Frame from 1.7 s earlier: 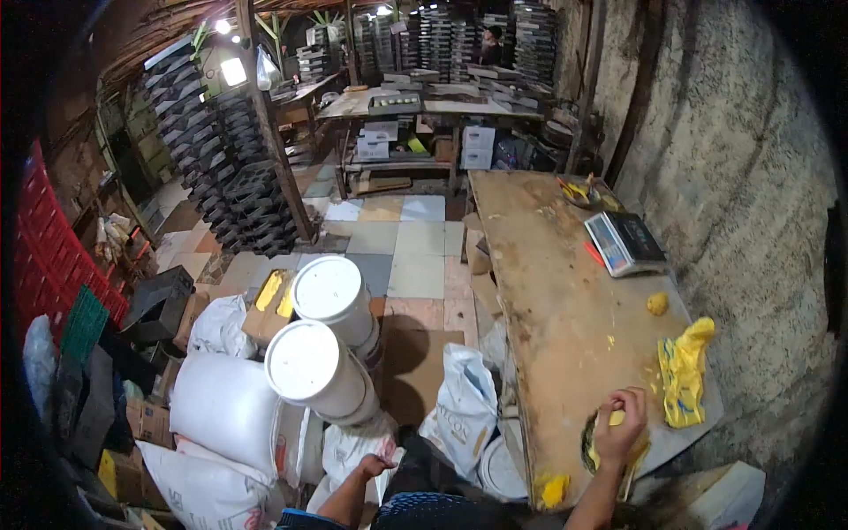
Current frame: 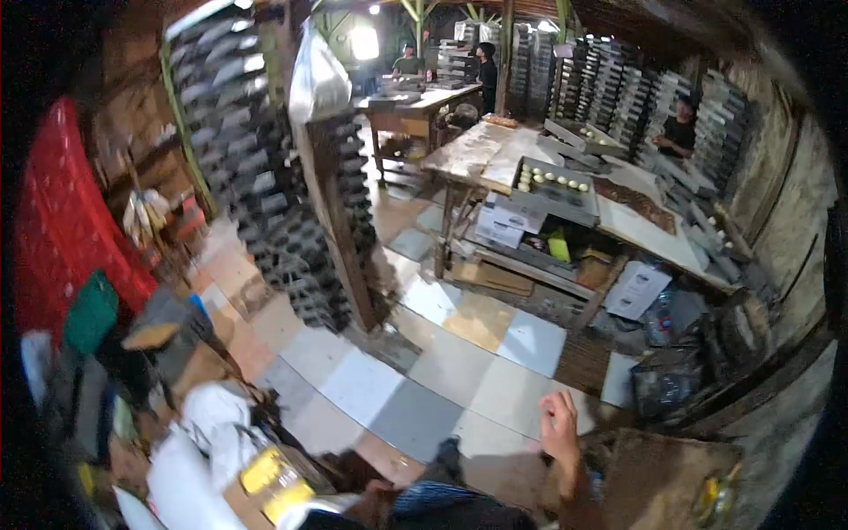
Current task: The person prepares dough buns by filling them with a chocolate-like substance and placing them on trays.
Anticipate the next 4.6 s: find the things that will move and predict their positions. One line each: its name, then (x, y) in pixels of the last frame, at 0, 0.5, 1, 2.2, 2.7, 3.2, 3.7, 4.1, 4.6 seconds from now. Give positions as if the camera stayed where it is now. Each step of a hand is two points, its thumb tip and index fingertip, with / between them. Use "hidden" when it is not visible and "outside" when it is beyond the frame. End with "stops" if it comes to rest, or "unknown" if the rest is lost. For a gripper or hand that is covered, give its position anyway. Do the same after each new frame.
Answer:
pale dough ball: (525, 179) (525, 179) (525, 179) (620, 184) (610, 207) (631, 216) stops
left hand: (396, 479)/(393, 480) (473, 327)/(474, 332) (549, 202)/(550, 198) (632, 174)/(628, 172) (629, 189)/(625, 193) (632, 204)/(634, 209) (636, 198)/(634, 202) stops
right hand: (545, 412)/(546, 407) (592, 352)/(596, 352) (621, 227)/(621, 228) (637, 172)/(634, 164) (622, 188)/(617, 191) (638, 189)/(633, 193) (652, 232)/(649, 232) (660, 226)/(660, 226) (656, 215)/(653, 211)

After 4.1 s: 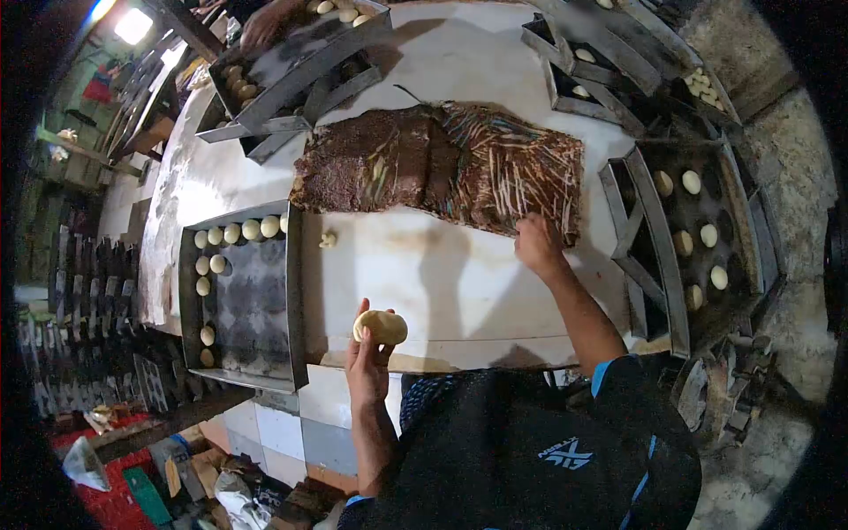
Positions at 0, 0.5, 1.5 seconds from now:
pale dough ball: (380, 327) (373, 329) (412, 252)
left hand: (363, 328)/(364, 303) (353, 323)/(357, 304) (390, 247)/(406, 229)
right hand: (521, 236)/(523, 233) (502, 224)/(491, 209) (524, 243)/(515, 226)

